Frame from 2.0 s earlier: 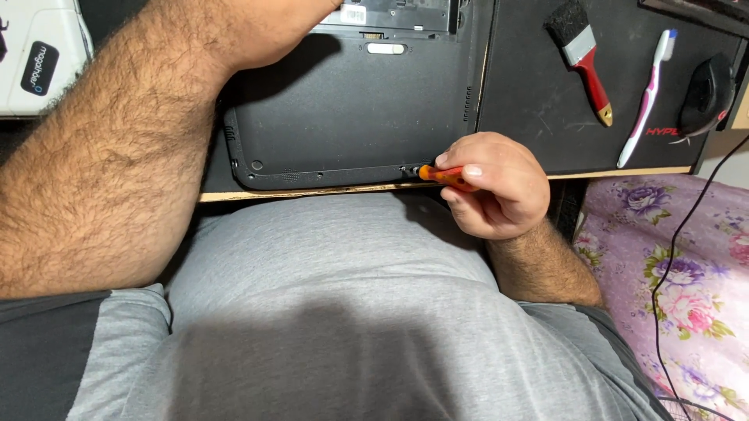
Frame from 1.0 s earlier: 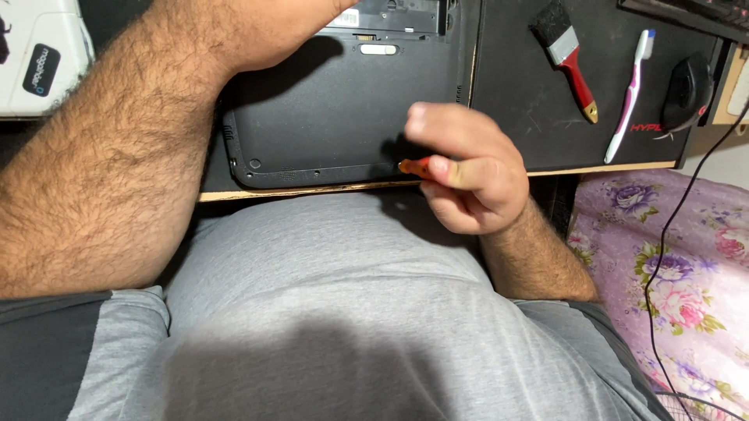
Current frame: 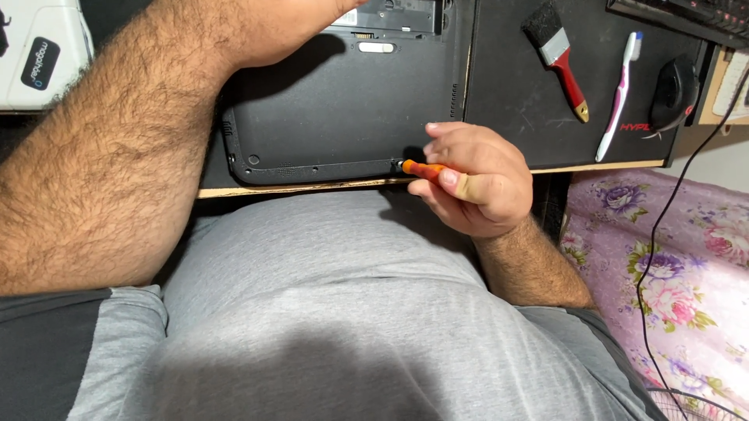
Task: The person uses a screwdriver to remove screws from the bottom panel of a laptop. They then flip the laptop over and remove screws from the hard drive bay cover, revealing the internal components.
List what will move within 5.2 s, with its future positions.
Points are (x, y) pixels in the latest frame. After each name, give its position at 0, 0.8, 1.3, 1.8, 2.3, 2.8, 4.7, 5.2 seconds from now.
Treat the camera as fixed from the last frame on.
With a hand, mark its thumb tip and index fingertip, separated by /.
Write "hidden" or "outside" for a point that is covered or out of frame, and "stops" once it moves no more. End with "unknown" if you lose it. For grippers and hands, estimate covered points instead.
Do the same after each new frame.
red and orange screwdriver: (421, 170) (423, 168) (442, 177) (479, 157) (531, 104) (516, 106) hidden hidden
small white laptop with dark underside: (349, 85) (349, 85) (349, 85) (349, 85) (349, 85) (370, 105) (339, 128) (342, 120)
left hand: (277, 90)/(266, 72) (285, 100)/(282, 78) (357, 70)/(361, 30) (384, 141)/(400, 106) (364, 165)/(399, 70) (369, 195)/(419, 80) (310, 215)/(313, 216) (297, 277)/(296, 245)
right hand: (416, 190)/(434, 180) (417, 183)/(437, 175) (442, 189)/(465, 179) (504, 168)/(542, 161) (528, 114)/(547, 136) (507, 123)/(524, 136) unknown

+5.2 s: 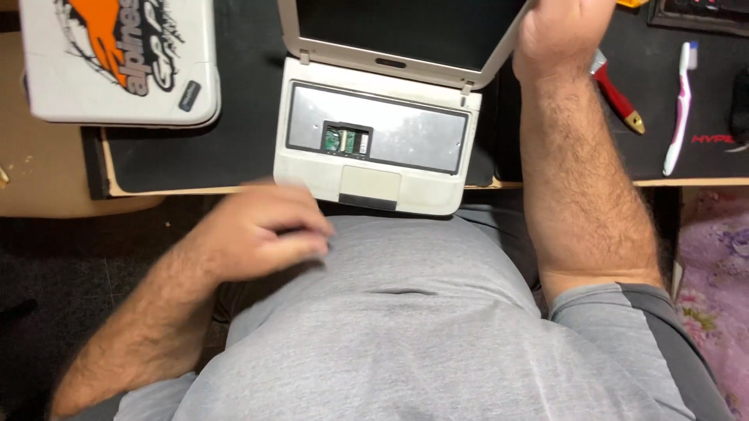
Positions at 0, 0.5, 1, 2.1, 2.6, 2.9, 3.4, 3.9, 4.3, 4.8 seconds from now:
red and orange screwdriver: hidden hidden (547, 113) (552, 110) (550, 109) (559, 128) (515, 134) (500, 130) (495, 130) (488, 132)
left hand: (330, 243)/(333, 219) (359, 206)/(344, 165) (352, 200)/(342, 156) (350, 189)/(339, 157) (351, 190)/(340, 156) (351, 191)/(340, 158) (349, 177)/(333, 165) (351, 171)/(333, 166) (350, 171)/(332, 167) (355, 183)/(332, 164)

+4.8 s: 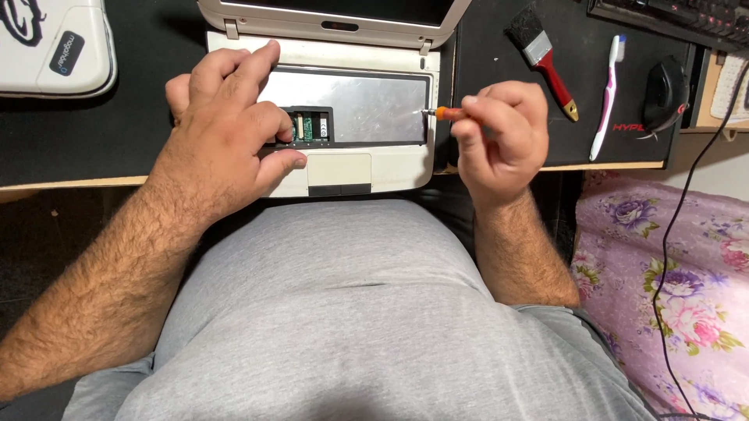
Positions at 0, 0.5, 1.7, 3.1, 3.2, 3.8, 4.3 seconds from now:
red and orange screwdriver: (455, 113) (455, 107) (458, 104) (478, 104) (498, 103) (500, 117) (575, 119)
silver metal cover plate: (329, 106) (329, 106) (333, 108) (337, 107) (338, 111) (335, 102) (87, 93)
left hand: (303, 167)/(276, 144) (308, 158)/(280, 145) (303, 157)/(283, 118) (309, 154)/(287, 119) (308, 161)/(289, 121) (290, 153)/(275, 108) (53, 183)/outside
right hand: (462, 124)/(467, 101) (474, 112)/(464, 96) (456, 102)/(471, 84) (499, 107)/(499, 103) (525, 103)/(531, 107) (519, 110)/(519, 114) (592, 101)/(614, 98)

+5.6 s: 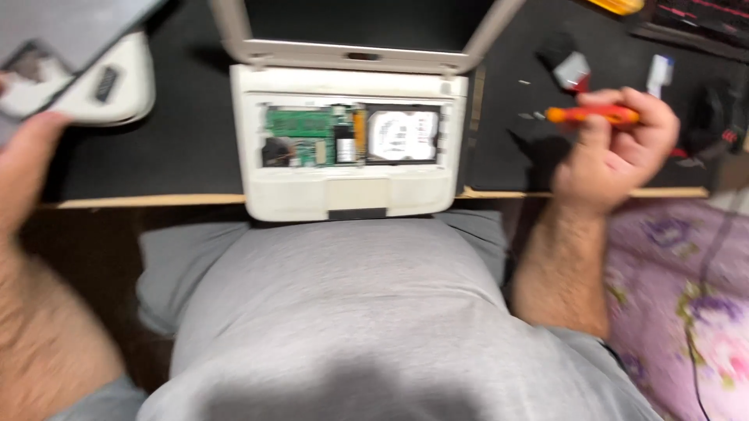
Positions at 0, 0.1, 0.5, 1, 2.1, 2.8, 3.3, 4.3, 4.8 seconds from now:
red and orange screwdriver: (580, 115) (583, 109) (574, 91) (539, 146) (438, 242) (402, 239) (323, 151) (286, 164) (265, 169)
silver metal cover plate: (47, 29) (16, 45) outside stops
right hand: (600, 108)/(632, 102) (604, 107)/(635, 97) (589, 92)/(614, 83) (574, 159)/(604, 135) (459, 264)/(479, 250) (418, 263)/(426, 249) (341, 181)/(356, 134) (299, 182)/(281, 158) (271, 192)/(285, 172)

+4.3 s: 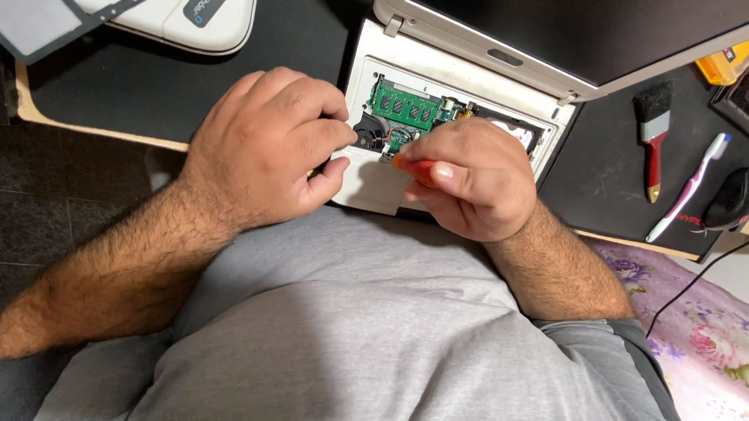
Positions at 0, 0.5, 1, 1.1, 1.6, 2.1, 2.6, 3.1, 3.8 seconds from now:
red and orange screwdriver: (415, 170) (409, 179) hidden hidden hidden hidden (411, 202) (403, 203) hidden
left hand: (338, 155)/(343, 139) (427, 195)/(391, 154) (417, 188)/(385, 163) (414, 195)/(388, 163) (412, 193)/(378, 159) (414, 189)/(388, 157) (412, 180)/(387, 161) (407, 174)/(384, 165) (397, 160)/(384, 162)
right hand: (412, 188)/(429, 169) (411, 207)/(428, 186) (381, 204)/(399, 193) (389, 220)/(393, 198) (384, 208)/(400, 187) (387, 211)/(408, 191) (397, 214)/(410, 195) (400, 216)/(404, 202) (401, 216)/(431, 203)

